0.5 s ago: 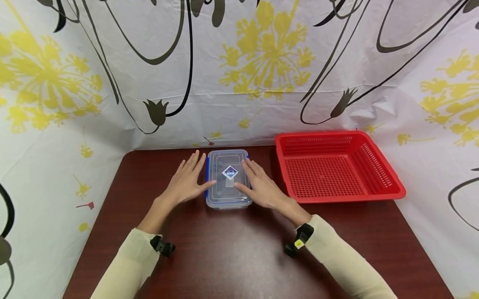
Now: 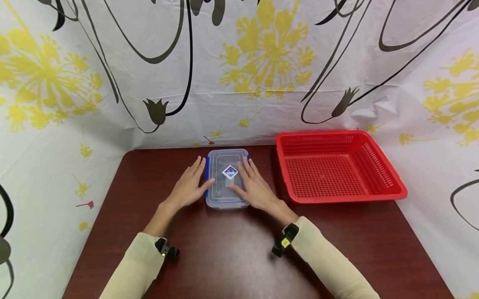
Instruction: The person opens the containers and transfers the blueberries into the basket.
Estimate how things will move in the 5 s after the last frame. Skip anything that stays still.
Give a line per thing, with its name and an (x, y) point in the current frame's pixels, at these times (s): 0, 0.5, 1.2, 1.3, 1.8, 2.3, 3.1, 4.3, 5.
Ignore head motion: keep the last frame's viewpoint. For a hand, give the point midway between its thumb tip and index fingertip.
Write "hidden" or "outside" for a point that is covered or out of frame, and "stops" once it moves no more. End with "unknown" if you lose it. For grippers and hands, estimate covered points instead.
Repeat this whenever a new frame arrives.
left hand: (213, 170) (211, 168) (210, 168) (210, 168) (209, 168) (209, 167) (210, 170) (209, 169) (187, 156)

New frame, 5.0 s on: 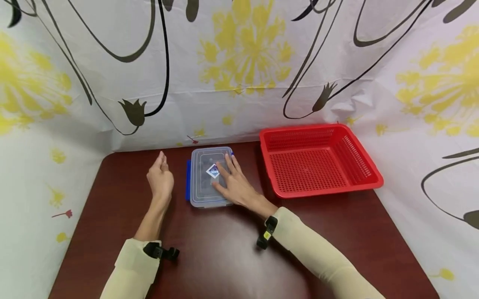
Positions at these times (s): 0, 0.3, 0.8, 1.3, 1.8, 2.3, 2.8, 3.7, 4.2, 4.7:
left hand: (170, 157) (175, 163) (195, 162) (205, 164) (212, 168) (215, 169) stops
right hand: (220, 171) (219, 172) (219, 172) (220, 173) (222, 172) (231, 166) (236, 165) (238, 166) (241, 171) (239, 173)

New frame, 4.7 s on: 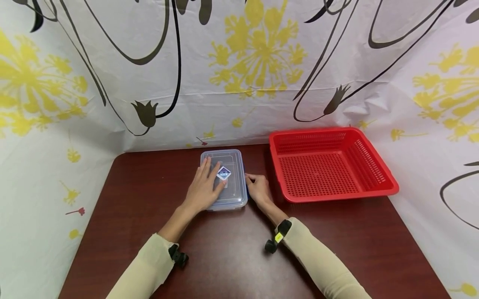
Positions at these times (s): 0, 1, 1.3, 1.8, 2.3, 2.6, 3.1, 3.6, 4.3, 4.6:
clear plastic lid with diamond label: (223, 178) (223, 178) (222, 178) (222, 178) (222, 176) (218, 173) (197, 172) (172, 176) (156, 192) (155, 195)
left hand: (226, 172) (216, 170) (210, 173) (210, 174) (210, 172) (205, 169) (183, 166) (159, 173) (144, 188) (145, 191)
right hand: (248, 175) (245, 172) (243, 174) (242, 175) (241, 173) (237, 170) (217, 169) (193, 175) (174, 193) (174, 196)

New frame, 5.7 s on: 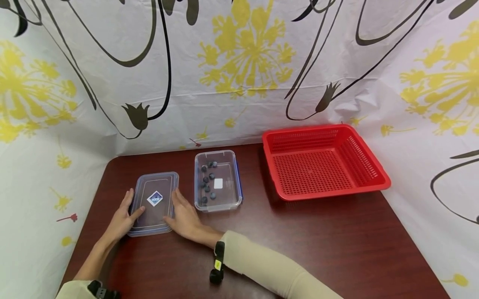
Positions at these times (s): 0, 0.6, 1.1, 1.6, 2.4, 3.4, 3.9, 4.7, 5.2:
blueberry: (213, 195) (213, 195) (213, 195) (213, 195) (213, 195) (213, 195) (213, 196) (212, 190) (234, 172)
left hand: (141, 198) (147, 188) unknown
right hand: (172, 205) (188, 221) (213, 214) (227, 195) (221, 187) (217, 194) (216, 195) (215, 190) (238, 173)

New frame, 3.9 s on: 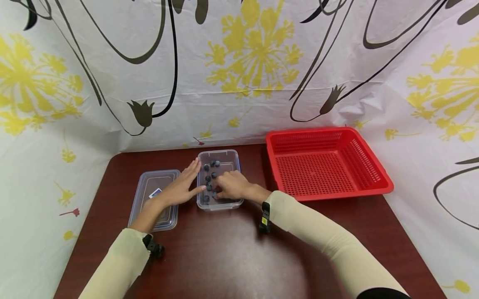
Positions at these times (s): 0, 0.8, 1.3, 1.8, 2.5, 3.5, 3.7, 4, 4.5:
blueberry: (216, 195) (214, 190) (238, 172) (284, 153) (301, 163) (302, 166) stops
right hand: (219, 194) (218, 190) (242, 172) (288, 155) (305, 164) (277, 155) (260, 159) (236, 169) (219, 183)

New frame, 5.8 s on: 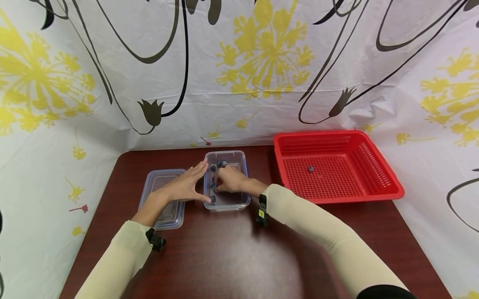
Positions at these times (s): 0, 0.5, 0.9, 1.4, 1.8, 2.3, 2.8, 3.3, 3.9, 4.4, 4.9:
blueberry: (216, 189) (220, 186) (235, 177) (276, 161) (306, 154) (318, 160) (319, 166) stops
right hand: (221, 189) (224, 184) (238, 178) (281, 163) (310, 156) (324, 162) (326, 167) (319, 158) (275, 159) (236, 178) (221, 192)

